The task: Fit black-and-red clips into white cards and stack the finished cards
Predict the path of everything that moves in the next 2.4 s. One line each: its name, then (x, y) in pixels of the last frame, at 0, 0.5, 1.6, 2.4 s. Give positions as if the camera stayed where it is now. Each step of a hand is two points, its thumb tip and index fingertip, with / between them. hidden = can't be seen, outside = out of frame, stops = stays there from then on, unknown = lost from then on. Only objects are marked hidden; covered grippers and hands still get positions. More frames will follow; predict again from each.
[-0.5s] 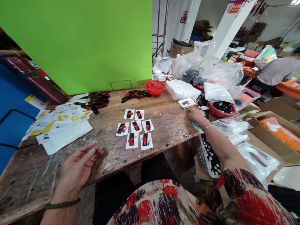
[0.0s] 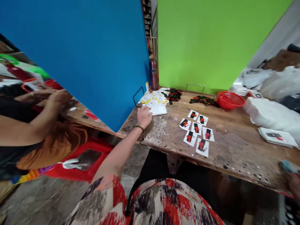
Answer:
white and clear plastic sleeve: hidden hidden (157, 110) (177, 127)
left hand: (152, 111)/(150, 110) (157, 113)/(156, 114) (155, 112)/(159, 114) (174, 138)/(171, 138)

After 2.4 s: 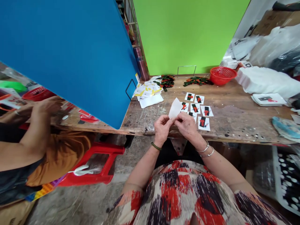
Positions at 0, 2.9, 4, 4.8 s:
white card with black-and-red clip: (207, 111) (207, 111) (212, 111) (200, 125)
white and clear plastic sleeve: (175, 109) (197, 108) (188, 105) (188, 108)
left hand: (174, 120)/(172, 120) (202, 104)/(204, 106) (192, 101)/(195, 102) (195, 102)/(197, 103)
right hand: (176, 120)/(175, 123) (210, 106)/(209, 107) (211, 111)/(211, 106) (201, 125)/(201, 120)

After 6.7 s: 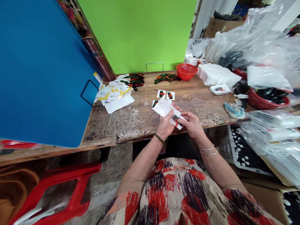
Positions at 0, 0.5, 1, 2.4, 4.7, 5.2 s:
white card with black-and-red clip: (176, 120) (176, 119) (175, 118) (184, 119) (220, 90) (220, 90)
white and clear plastic sleeve: (166, 111) (169, 111) (167, 111) (184, 118) (220, 90) (220, 90)
white and clear plastic sleeve: (120, 104) (120, 104) (120, 104) (120, 104) (121, 101) (130, 99)
left hand: (174, 109)/(174, 104) (173, 109)/(177, 106) (170, 108)/(174, 107) (183, 114)/(180, 115) (123, 103)/(124, 106) (126, 103)/(130, 105)
right hand: (177, 120)/(181, 116) (177, 118)/(184, 115) (177, 118)/(183, 114) (187, 117)/(192, 117) unknown

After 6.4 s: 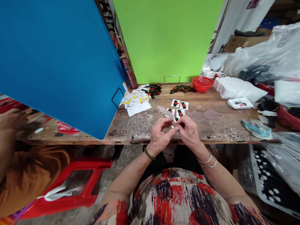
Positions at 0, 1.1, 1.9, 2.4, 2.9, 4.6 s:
white and clear plastic sleeve: (168, 114) (179, 114) (181, 119) (171, 123) (161, 125) (149, 120)
left hand: (177, 128)/(174, 122) (174, 124)/(173, 127) (180, 128)/(178, 130) (169, 120)/(166, 118) (161, 118)/(165, 118) (152, 114)/(153, 114)
right hand: (176, 123)/(178, 128) (178, 124)/(175, 123) (182, 118)/(179, 117) (176, 123)/(178, 124) (176, 125)/(177, 124) (181, 101)/(183, 100)

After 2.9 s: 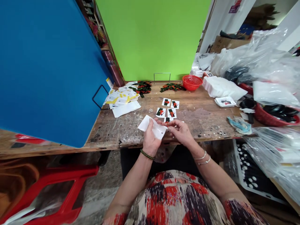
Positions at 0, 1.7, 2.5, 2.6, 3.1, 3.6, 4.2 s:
white card with black-and-red clip: (175, 104) (175, 100) (165, 130) (165, 131) (166, 129) (166, 129) (165, 127)
white and clear plastic sleeve: (152, 127) (139, 121) (152, 117) (154, 117) (157, 119) (157, 121) (157, 123)
left hand: (152, 120)/(157, 119) (142, 115)/(144, 115) (152, 108)/(156, 110) (153, 109)/(158, 110) (159, 112)/(163, 113) (159, 114)/(165, 115) (158, 117)/(163, 117)
right hand: (169, 126)/(169, 124) (172, 100)/(175, 99) (163, 129)/(167, 124) (163, 129)/(167, 125) (164, 129)/(169, 119) stops

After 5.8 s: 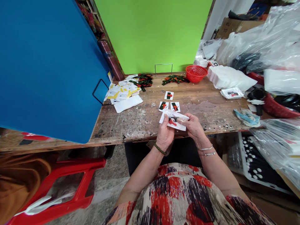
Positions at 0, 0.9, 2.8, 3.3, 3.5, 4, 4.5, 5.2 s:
white card with black-and-red clip: (173, 121) (177, 119) hidden (231, 93) stops
white and clear plastic sleeve: (174, 119) (178, 119) hidden (231, 93) stops
white and clear plastic sleeve: (128, 104) (128, 104) (128, 104) (131, 102) (131, 102) (145, 106) (144, 117) (156, 111)
left hand: (167, 113)/(172, 111) (172, 115)/(171, 113) (131, 102)/(130, 103) (130, 105)/(130, 108) (128, 105)/(130, 108) (136, 112)/(141, 112) (137, 125)/(144, 123) (154, 121)/(153, 119)
right hand: (175, 121)/(183, 121) (186, 114)/(186, 116) unknown

